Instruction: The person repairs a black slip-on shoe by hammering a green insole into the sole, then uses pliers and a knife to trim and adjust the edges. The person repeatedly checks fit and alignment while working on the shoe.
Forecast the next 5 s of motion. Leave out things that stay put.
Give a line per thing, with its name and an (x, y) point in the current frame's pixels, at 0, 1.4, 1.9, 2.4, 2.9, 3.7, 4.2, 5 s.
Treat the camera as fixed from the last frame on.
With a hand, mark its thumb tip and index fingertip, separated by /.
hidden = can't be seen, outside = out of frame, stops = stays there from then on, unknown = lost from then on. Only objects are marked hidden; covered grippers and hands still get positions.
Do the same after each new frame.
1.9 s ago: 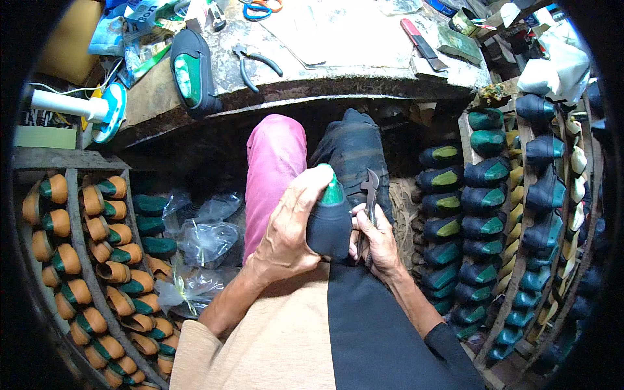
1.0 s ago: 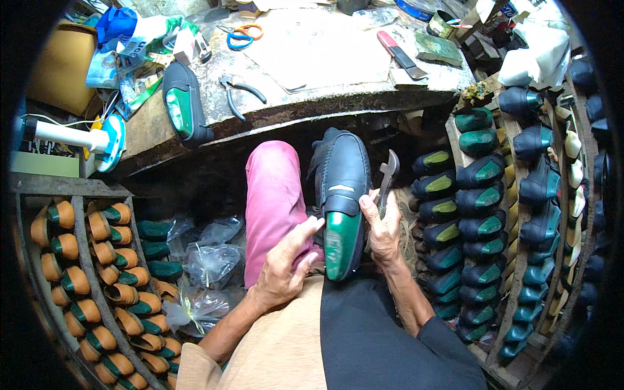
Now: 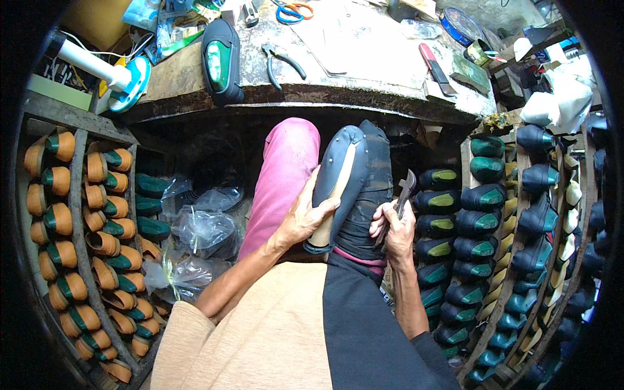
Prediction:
black slip-on shoe on green last: (338, 187) (336, 189) (322, 175) (319, 173) (321, 176) (322, 178) (323, 177) (326, 174)
metal lasting pliers with hammer head: (403, 198) (402, 202) (416, 218) (350, 210) (327, 206) (329, 205) (339, 204) (348, 210)
left hand: (337, 202)/(322, 167) (283, 178)/(296, 163) (276, 158)/(287, 150) (280, 161)/(276, 140) (299, 175)/(282, 150) (303, 178)/(285, 155) (295, 176)/(287, 149) (321, 172)/(295, 152)
right hand: (388, 202)/(386, 207) (389, 212)/(397, 211) (401, 221)/(402, 225) (338, 227)/(336, 236) (318, 222)/(307, 220) (319, 219)/(310, 228) (330, 220)/(336, 237) (342, 225)/(344, 237)

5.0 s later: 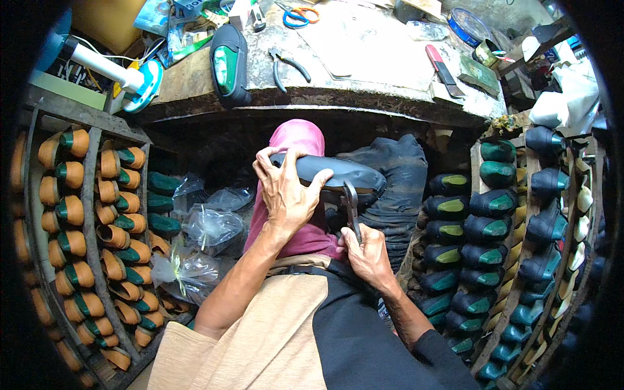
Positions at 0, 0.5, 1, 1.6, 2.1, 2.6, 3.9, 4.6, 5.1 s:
metal lasting pliers with hammer head: (352, 213) (373, 216) (358, 193) (419, 72) (395, 52) (366, 151) (369, 185) (352, 183) (353, 219)
left hand: (325, 174)/(299, 154) (330, 178)/(304, 155) (331, 178)/(307, 155) (327, 178)/(306, 157) (326, 176)/(307, 154) (331, 175)/(312, 152) (332, 175)/(313, 153) (325, 175)/(311, 153) (307, 161)/(295, 125)
right hand: (345, 227)/(347, 240) (370, 233)/(378, 251) (352, 205)/(360, 221) (406, 82)/(412, 84) (398, 62)/(406, 56) (348, 169)/(349, 171) (351, 192)/(349, 201) (339, 200)/(347, 202) (341, 232)/(345, 246)

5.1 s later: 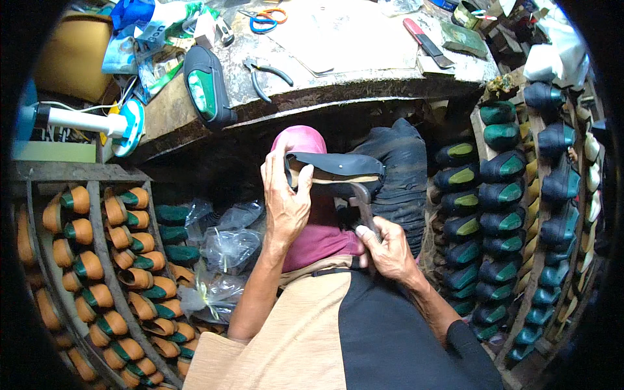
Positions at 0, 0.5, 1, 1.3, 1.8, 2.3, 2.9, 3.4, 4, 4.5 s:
black slip-on shoe on green last: (333, 173) (335, 180) (332, 181) (337, 180) (339, 189) (337, 172) (337, 171) (336, 168) (332, 166) (342, 169)
metal lasting pliers with hammer head: (367, 214) (331, 214) (339, 217) (345, 215) (362, 197) (385, 28) (370, 51) (357, 139) (353, 139) (363, 167)
left hand: (308, 168)/(287, 134) (300, 188)/(288, 162) (292, 197)/(284, 168) (306, 192)/(294, 161) (322, 198)/(301, 181) (317, 169)/(296, 156) (321, 167)/(302, 154) (328, 172)/(314, 154) (328, 172)/(313, 153) (323, 173)/(309, 154)
right hand: (357, 231)/(363, 244) (328, 228)/(313, 235) (336, 230)/(339, 250) (344, 228)/(355, 233) (361, 217)/(372, 240) (381, 41)/(387, 37) (370, 71)/(374, 70) (346, 161)/(351, 169) (343, 161)/(351, 169) (353, 180)/(349, 186)

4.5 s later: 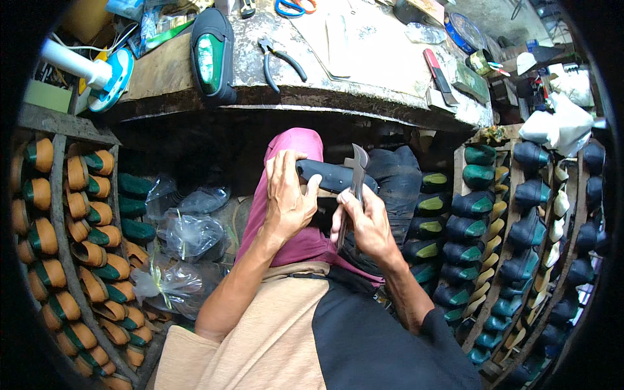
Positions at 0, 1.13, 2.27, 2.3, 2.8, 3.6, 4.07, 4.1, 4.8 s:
black slip-on shoe on green last: (333, 178) (333, 181) (331, 194) (331, 195) (333, 189) (328, 181) (327, 178) (327, 178) (313, 172)
metal lasting pliers with hammer head: (357, 181) (342, 213) (329, 241) (334, 243) (313, 197) (394, 39) (393, 42) (392, 49) (331, 148)
left hand: (313, 178)/(303, 156) (301, 158)/(297, 144) (305, 190)/(298, 171) (305, 192)/(298, 173) (301, 196)/(299, 169) (303, 181)/(297, 159) (305, 179)/(299, 157) (305, 178)/(299, 157) (308, 181)/(304, 159)
right hand: (345, 193)/(338, 197) (333, 230)/(343, 228) (330, 259)/(338, 266) (332, 263)/(340, 271) (314, 221)/(326, 226) (388, 52)/(395, 50) (385, 61)/(389, 63) (383, 67)/(386, 71) (318, 168)/(319, 175)

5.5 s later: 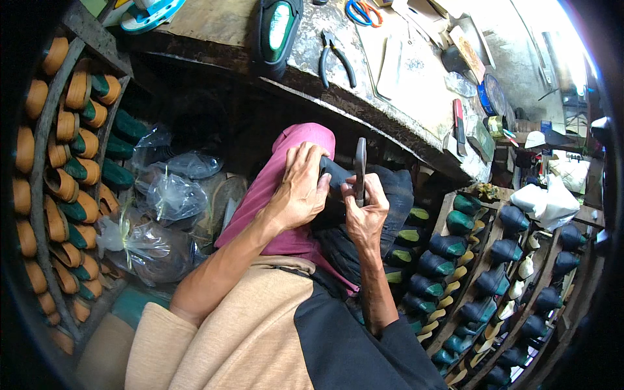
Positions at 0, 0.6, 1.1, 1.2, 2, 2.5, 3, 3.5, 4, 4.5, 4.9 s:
black slip-on shoe on green last: (336, 175) (344, 184) (341, 186) (339, 184) (330, 174) (327, 172) (339, 183) (336, 186) (332, 182) (336, 188) (342, 188)
metal lasting pliers with hammer head: (360, 173) (385, 181) (427, 79) (424, 76) (364, 163) (358, 163) (357, 183) (366, 196) (395, 210) (324, 191) (331, 197)
left hand: (324, 177)/(326, 154) (321, 179)/(325, 157) (318, 178)/(321, 155) (316, 176)/(318, 153) (322, 180)/(325, 157) (320, 180)/(323, 156) (316, 180)/(320, 157) (311, 181)/(317, 156) (307, 180)/(317, 153) (305, 185)/(315, 153) (313, 188)/(327, 157)
right hand: (346, 185)/(349, 181) (367, 189)/(369, 190) (419, 89)/(421, 86) (418, 86)/(420, 79) (340, 172)/(337, 175) (335, 171)/(333, 172) (337, 196)/(326, 199) (339, 210)/(330, 218) (368, 207)/(354, 208) (311, 216)/(322, 198) (322, 215)/(329, 212)

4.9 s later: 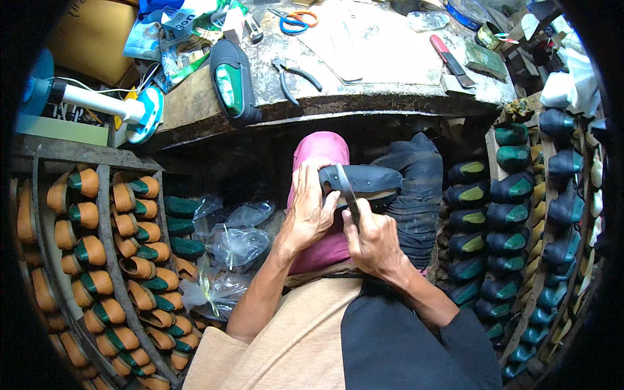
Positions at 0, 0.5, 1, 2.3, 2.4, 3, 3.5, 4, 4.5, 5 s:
black slip-on shoe on green last: (358, 182) (338, 193) (399, 205) (363, 201) (367, 202) (374, 202) (378, 201) (370, 198) (369, 195) (375, 196)
metal lasting pliers with hammer head: (348, 195) (424, 216) (424, 217) (375, 215) (379, 220) (404, 247) (384, 204) (402, 39) (386, 52) (396, 43)
left hand: (332, 194)/(329, 162) (300, 156)/(296, 124) (388, 196)/(396, 172) (341, 197)/(347, 185) (344, 199)/(350, 189) (379, 208)/(361, 174) (382, 212)/(360, 174) (375, 204)/(355, 169) (375, 202)/(354, 168) (380, 204)/(362, 169)
right hand: (346, 214)/(353, 209) (416, 230)/(424, 232) (411, 223)/(411, 235) (381, 232)/(402, 231) (382, 236)/(403, 243) (400, 258)/(408, 278) (382, 222)/(398, 232) (401, 58)/(404, 56) (408, 62)/(391, 51) (402, 55)/(405, 51)

